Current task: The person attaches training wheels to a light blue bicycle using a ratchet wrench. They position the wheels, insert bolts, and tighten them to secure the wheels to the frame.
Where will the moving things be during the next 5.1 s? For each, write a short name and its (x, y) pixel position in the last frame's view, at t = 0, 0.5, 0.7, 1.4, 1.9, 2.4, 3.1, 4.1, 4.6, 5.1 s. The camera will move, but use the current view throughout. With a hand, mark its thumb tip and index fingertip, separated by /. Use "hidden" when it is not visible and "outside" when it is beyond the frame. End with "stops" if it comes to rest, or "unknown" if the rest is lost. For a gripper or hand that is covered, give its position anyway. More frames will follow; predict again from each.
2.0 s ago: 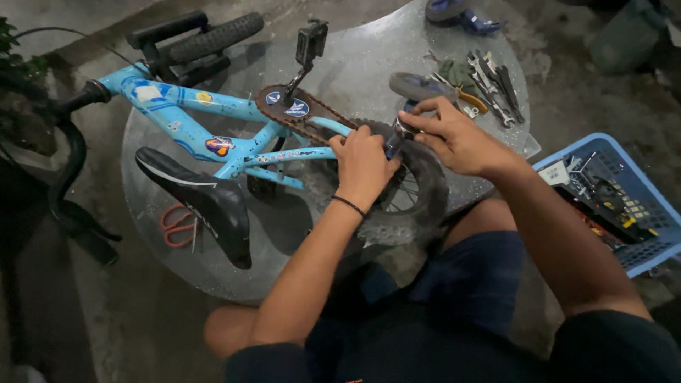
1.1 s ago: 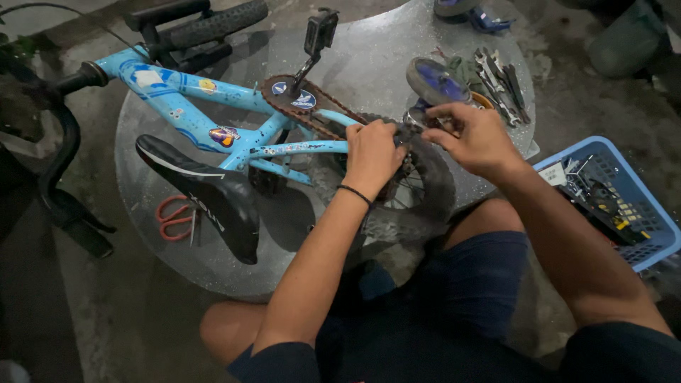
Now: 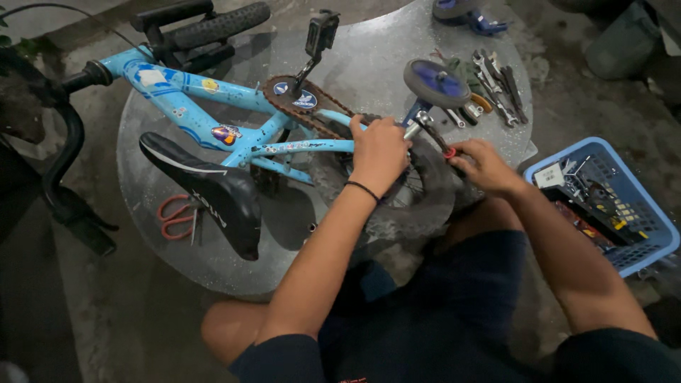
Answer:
ratchet wrench: (442, 144) (468, 129) (466, 135) (466, 137) (464, 138) (468, 137) (460, 132) (463, 135) (456, 154) (449, 137)
blue training wheel with bracket: (435, 85) (420, 92) (417, 88) (428, 99) (432, 103) (441, 80) (435, 82) stops
left hand: (409, 145)/(401, 143) (412, 157)/(399, 135) (422, 147)/(399, 139) (396, 97)/(399, 88) (419, 117)/(411, 122) (410, 114)/(432, 104) (400, 151)/(427, 100) stops
right hand: (453, 163)/(449, 147) (490, 147)/(487, 126) (484, 159)/(488, 142) (481, 161)/(487, 141) (476, 166)/(481, 143) (488, 162)/(490, 138) (477, 150)/(472, 127) (483, 154)/(467, 131) (475, 196)/(469, 155) (443, 151)/(439, 124)

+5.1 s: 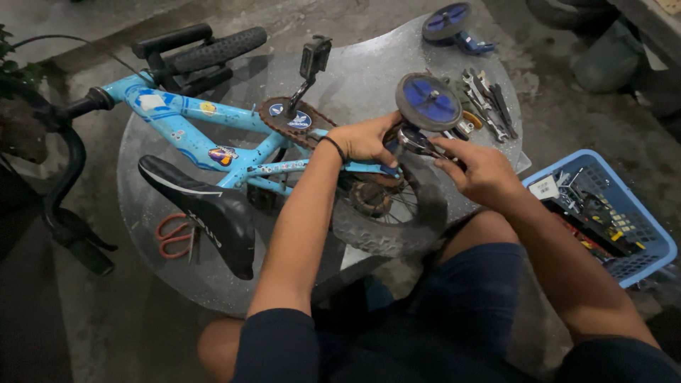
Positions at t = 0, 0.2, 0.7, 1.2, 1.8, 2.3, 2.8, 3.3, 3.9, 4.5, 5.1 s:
ratchet wrench: (438, 152) (437, 149) (435, 151) (448, 153) (474, 162) (451, 157) (465, 170) stops
left hand: (395, 167)/(420, 116) (394, 168)/(418, 121) (394, 181)/(418, 123) (394, 174)/(415, 125) (395, 170)/(419, 119) (392, 176)/(411, 133) (391, 180)/(413, 132) (392, 180)/(414, 135) (393, 182)/(411, 128) stops
right hand: (435, 166)/(430, 140) (438, 159)/(430, 135) (439, 167)/(432, 143) (455, 168)/(452, 146) (475, 174)/(478, 162) (444, 164)/(446, 150) (408, 163)/(399, 147) (405, 161)/(397, 149) (397, 164)/(405, 157) (430, 163)/(421, 145) (402, 162)/(406, 147)

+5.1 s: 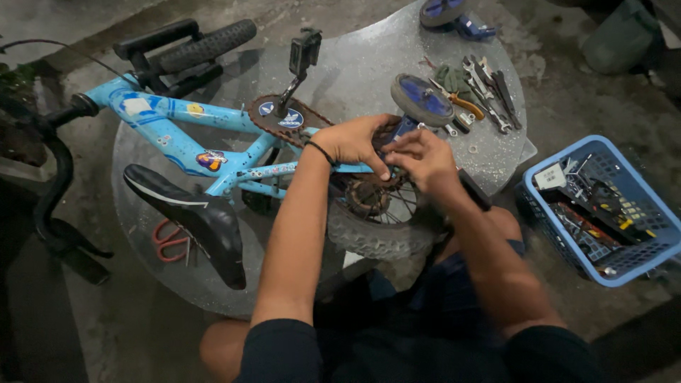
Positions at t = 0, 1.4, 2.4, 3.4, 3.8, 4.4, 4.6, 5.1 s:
ratchet wrench: (460, 172) (460, 172) (477, 172) (431, 144) (421, 172) (426, 144) (431, 158) (434, 164)
right hand: (395, 158)/(398, 141) (392, 156)/(389, 147) (486, 190)/(490, 172) (444, 154)/(440, 136) (455, 209)/(437, 175) (434, 149)/(432, 137) (446, 173)/(445, 153) (454, 183)/(444, 162)

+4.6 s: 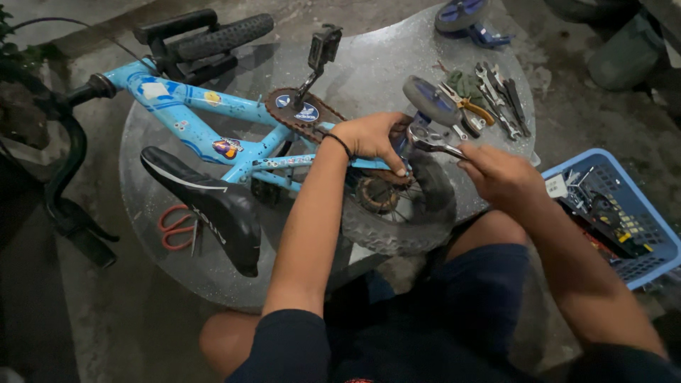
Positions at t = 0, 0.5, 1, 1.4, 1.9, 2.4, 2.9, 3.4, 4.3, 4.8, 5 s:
ratchet wrench: (453, 152) (453, 159) (445, 137) (443, 160) (443, 136) (444, 160) (444, 140) (443, 163) (452, 154) (451, 162) (448, 149)
right hand: (462, 170)/(462, 150) (469, 181)/(460, 160) (454, 147)/(448, 135) (467, 204)/(456, 162) (452, 146)/(440, 132) (470, 204)/(453, 160) (453, 151)/(439, 135) (469, 203)/(454, 160) (458, 172)/(447, 147) (467, 186)/(454, 158) (452, 158)/(441, 141)

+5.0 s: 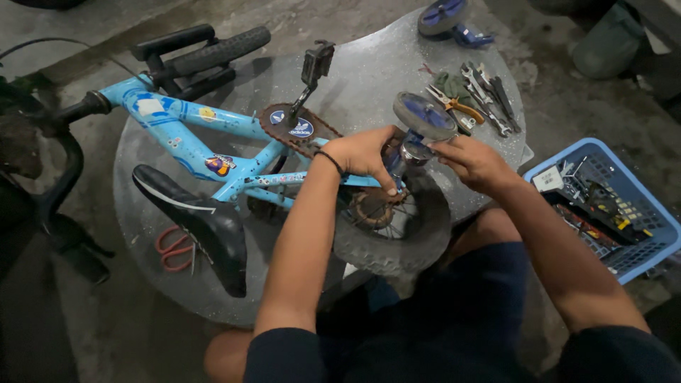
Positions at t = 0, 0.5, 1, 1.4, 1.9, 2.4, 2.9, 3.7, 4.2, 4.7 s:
ratchet wrench: (437, 154) (436, 178) (435, 151) (439, 168) (439, 165) (439, 169) (443, 177) (437, 190) (444, 194) (441, 178)
blue training wheel with bracket: (424, 118) (423, 120) (424, 116) (421, 121) (426, 123) (427, 125) (427, 129) (435, 131) (434, 134) (433, 137)
left hand: (392, 193)/(404, 139) (392, 194)/(400, 144) (388, 193)/(405, 137) (389, 195)/(400, 142) (393, 192)/(403, 142) (390, 190)/(408, 146) (389, 197)/(406, 151) (396, 202)/(411, 140) (388, 204)/(409, 151) (391, 205)/(410, 154)
right hand: (442, 162)/(430, 146) (470, 218)/(451, 172) (444, 160)/(430, 146) (452, 190)/(437, 163) (452, 180)/(440, 159) (450, 185)/(438, 162) (454, 181)/(448, 176) (442, 212)/(434, 182) (457, 213)/(441, 187) (450, 188)/(439, 172)

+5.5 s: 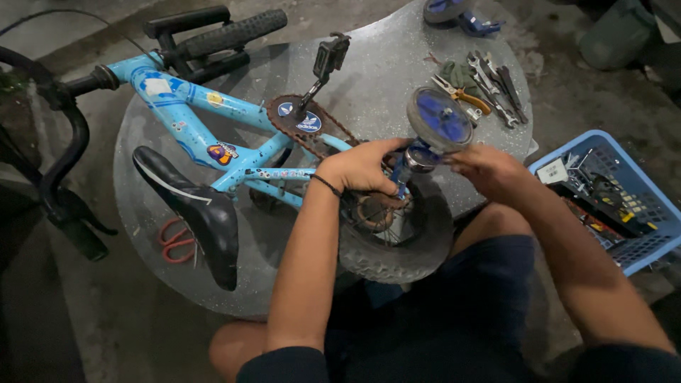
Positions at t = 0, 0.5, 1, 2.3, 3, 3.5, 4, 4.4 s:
ratchet wrench: (446, 160) (451, 178) (445, 161) (446, 158) (447, 185) (443, 159) (446, 185) (450, 162)
right hand: (452, 169)/(443, 156) (457, 197)/(451, 172) (451, 171)/(444, 156) (444, 160)/(438, 150) (457, 216)/(459, 186) (444, 162)/(437, 152) (455, 206)/(450, 179) (449, 168)/(441, 154)

